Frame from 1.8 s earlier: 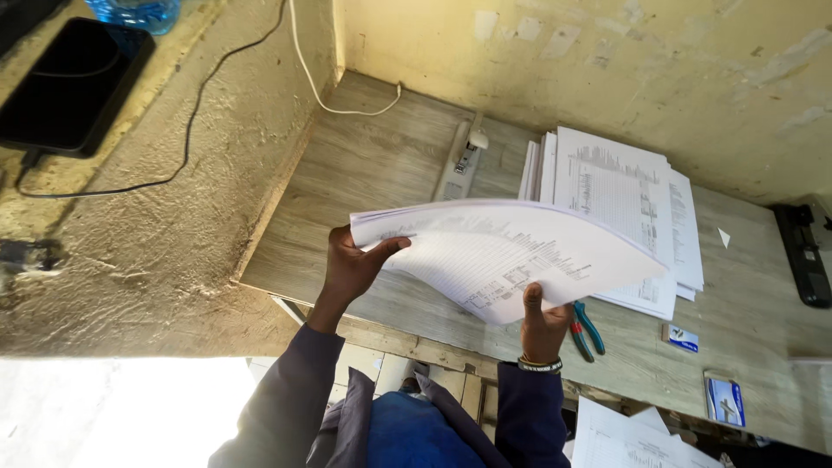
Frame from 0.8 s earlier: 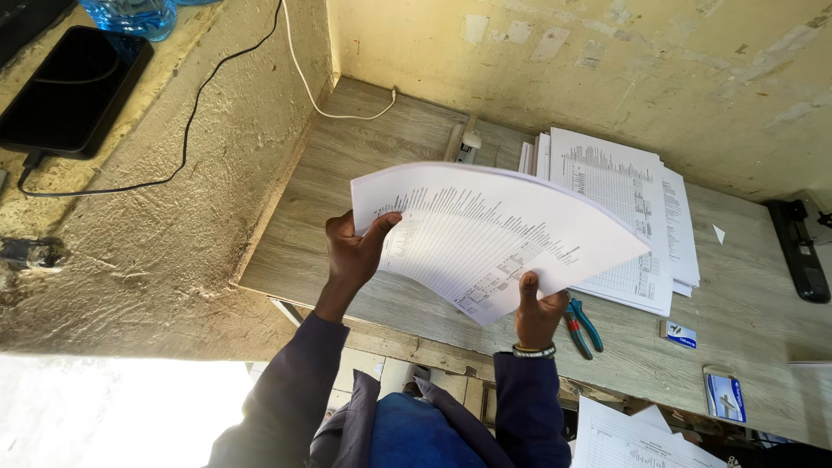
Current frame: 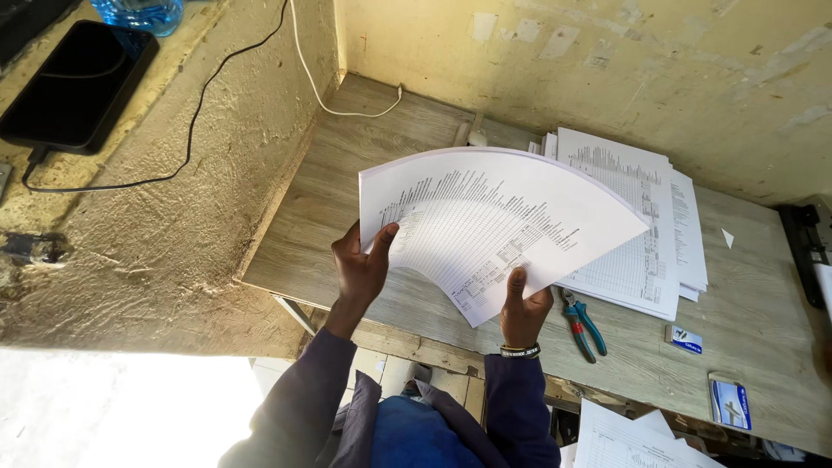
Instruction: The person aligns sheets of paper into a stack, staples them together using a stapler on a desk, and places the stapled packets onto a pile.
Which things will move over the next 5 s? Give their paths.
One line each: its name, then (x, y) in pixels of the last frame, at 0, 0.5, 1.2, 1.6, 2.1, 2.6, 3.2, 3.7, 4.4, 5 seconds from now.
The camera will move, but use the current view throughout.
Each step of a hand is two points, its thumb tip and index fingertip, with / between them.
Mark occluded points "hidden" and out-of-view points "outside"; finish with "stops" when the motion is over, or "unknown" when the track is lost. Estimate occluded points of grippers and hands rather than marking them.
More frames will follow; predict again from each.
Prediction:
stack of printed paper sheets: (484, 227) (478, 222) (482, 213) (482, 213) (481, 220) (480, 216) (488, 225) (421, 223) (440, 255) (440, 264)
left hand: (400, 231)/(392, 233) (381, 226)/(376, 220) (409, 213)/(395, 223) (405, 209)/(397, 214) (407, 222)/(397, 229) (407, 176)/(414, 169) (542, 178)/(553, 159) (342, 180)/(324, 191) (351, 245)/(337, 247) (344, 255)/(328, 244)
right hand: (522, 276)/(525, 268) (557, 264)/(546, 261) (544, 258)/(535, 263) (546, 253)/(543, 246) (536, 263)/(529, 275) (537, 254)/(531, 265) (525, 271)/(516, 271) (552, 261)/(553, 248) (557, 292)/(558, 283) (560, 296)/(570, 279)

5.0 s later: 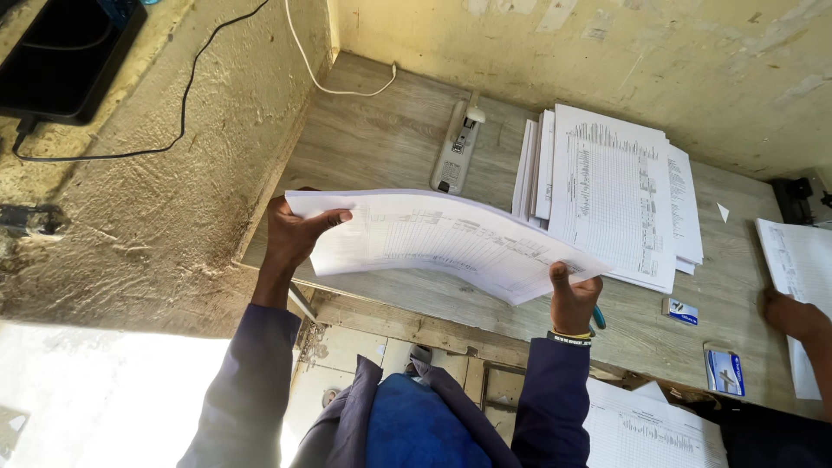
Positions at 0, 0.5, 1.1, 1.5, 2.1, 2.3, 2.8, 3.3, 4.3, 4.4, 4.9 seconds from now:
stack of printed paper sheets: (439, 238) (443, 230) (447, 231) (411, 219) (518, 155) (505, 173) (493, 200) (481, 215) (485, 206) (487, 206) (489, 195)
left hand: (343, 231)/(326, 219) (349, 211)/(332, 197) (356, 226)/(342, 207) (352, 209)/(315, 192) (436, 152)/(430, 170) (435, 180)/(419, 192) (436, 194)/(423, 187) (427, 228)/(411, 213) (422, 224)/(407, 211) (422, 224)/(407, 210) (442, 142)/(443, 141)
right hand: (558, 267)/(568, 250) (570, 251)/(582, 233) (557, 236)/(568, 237) (436, 202)/(434, 199) (591, 212)/(582, 227) (570, 229)/(567, 228) (555, 239)/(554, 237) (533, 245)/(533, 245) (518, 249)/(518, 245) (515, 251)/(515, 248) (515, 248)/(525, 276)

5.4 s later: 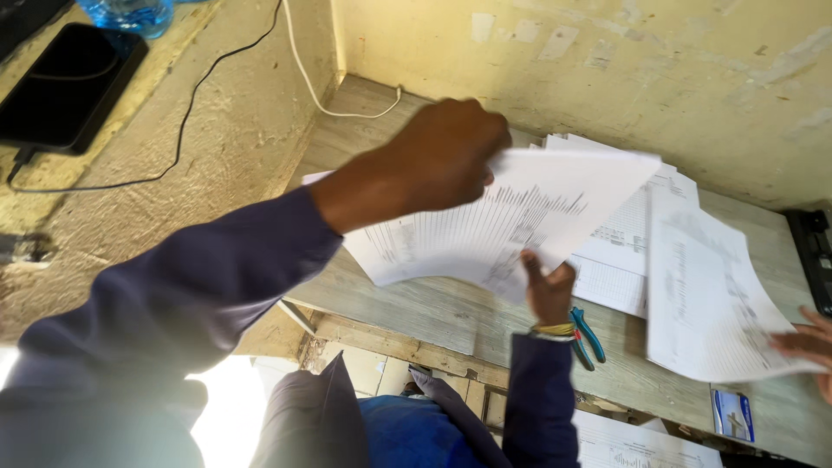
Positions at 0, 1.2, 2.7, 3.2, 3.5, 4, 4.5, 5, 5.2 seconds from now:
stack of printed paper sheets: (474, 224) (385, 254) (367, 267) (372, 273) (364, 267) stops
white heavy-duty stapler: (470, 149) (470, 149) (471, 191) (471, 186) (471, 196) (469, 195) (468, 196) (472, 194) (466, 207)
left hand: (478, 181)/(486, 174) (355, 312)/(357, 322) (308, 311)/(307, 325) (325, 326)/(326, 338) (309, 318)/(310, 325) stops
right hand: (526, 266)/(527, 265) (358, 222)/(339, 203) (451, 176)/(471, 210) (450, 170)/(466, 208) (443, 175)/(462, 213) (442, 177)/(463, 211) (438, 191)/(439, 212) (412, 222)/(410, 233) (394, 235)/(417, 244)

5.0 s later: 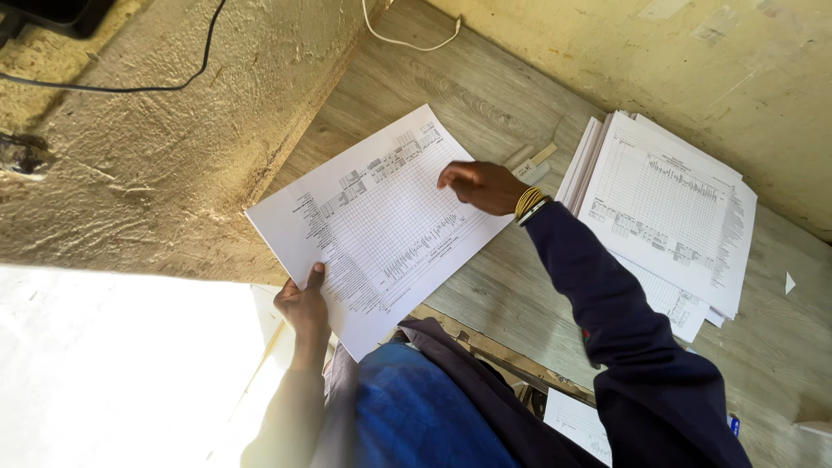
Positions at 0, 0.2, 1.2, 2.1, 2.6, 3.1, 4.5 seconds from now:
stack of printed paper sheets: (381, 230) (383, 229) (395, 262) (411, 268) (403, 269) (402, 262) (403, 277)
white heavy-duty stapler: (526, 169) (516, 184) (509, 180) (521, 181) (522, 181) (522, 169) (511, 184)
left hand: (321, 267)/(321, 273) (324, 265)/(323, 277) (336, 296)/(334, 306) (353, 312)/(356, 320) (350, 306)/(346, 319) (350, 302)/(349, 310) (342, 306)/(340, 315)
right hand: (452, 187)/(446, 198) (427, 196)/(450, 210) (484, 133)/(480, 174) (469, 152)/(470, 186) (443, 198)/(450, 204) (440, 191)/(449, 204) (469, 135)/(478, 166)

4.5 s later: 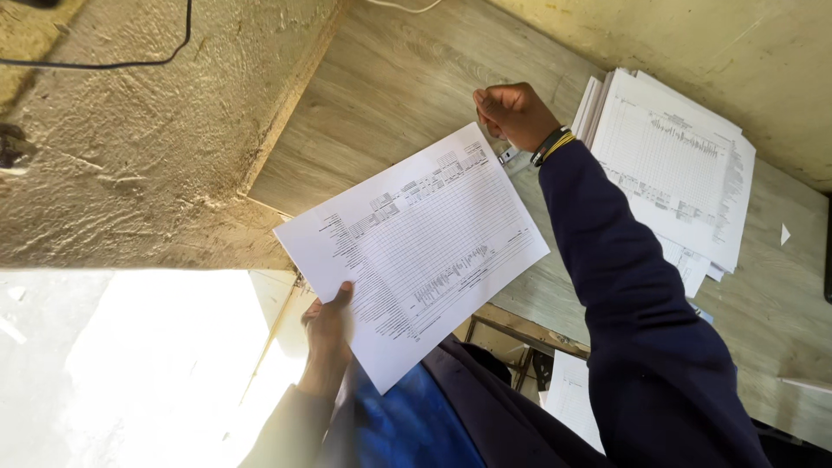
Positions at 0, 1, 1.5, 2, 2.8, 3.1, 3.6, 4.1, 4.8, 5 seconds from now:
stack of printed paper sheets: (413, 254) (430, 267) (423, 267) (419, 262) (421, 258) (422, 260) (404, 257) (403, 258) (388, 258) (385, 261)
white heavy-duty stapler: (517, 149) (523, 149) (523, 140) (516, 148) (517, 149) (520, 145) (515, 149) (515, 136) (557, 112) (574, 112)
left hand: (354, 287)/(352, 296) (378, 304)/(350, 310) (373, 298)/(370, 299) (363, 293)/(361, 297) (365, 292)/(357, 299) (367, 291)/(359, 298) (363, 280)/(362, 295) (348, 290)/(349, 302) (328, 295)/(327, 304) (326, 294)/(325, 301)
right hand: (476, 100)/(486, 132) (467, 115)/(480, 145) (443, 138)/(458, 164) (463, 119)/(489, 142) (496, 101)/(498, 134) (473, 122)/(485, 151) (432, 156)/(442, 159) (556, 125)/(507, 154) (566, 173)/(522, 174) (567, 178)/(525, 180)

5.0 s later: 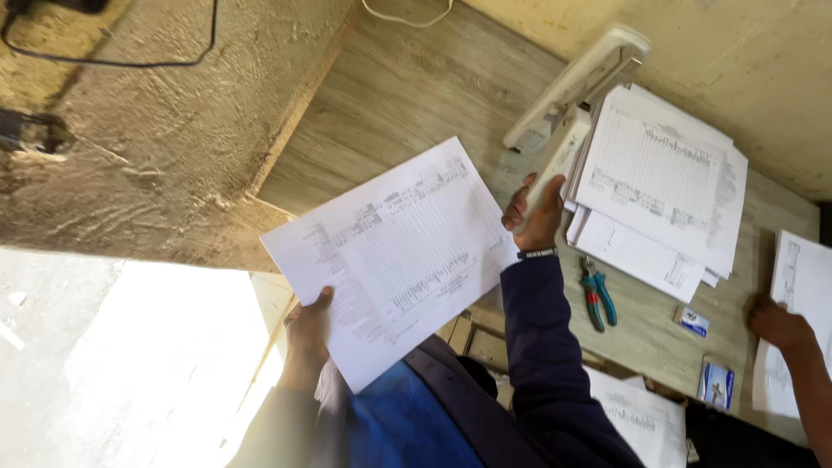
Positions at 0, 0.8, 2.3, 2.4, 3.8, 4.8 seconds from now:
stack of printed paper sheets: (390, 260) (388, 266) (407, 261) (409, 262) (400, 247) (404, 251)
white heavy-duty stapler: (572, 117) (514, 139) (514, 149) (514, 149) (498, 142) (519, 139)
left hand: (332, 290)/(331, 298) (325, 303)/(320, 289) (360, 297)/(353, 294) (362, 297)/(354, 296) (362, 276)/(354, 279) (357, 285)/(354, 280)
right hand: (565, 179)/(525, 182) (523, 127)/(500, 128) (499, 182)/(509, 206) (499, 182)/(511, 206) (416, 161)/(423, 164) (428, 132)/(444, 154)

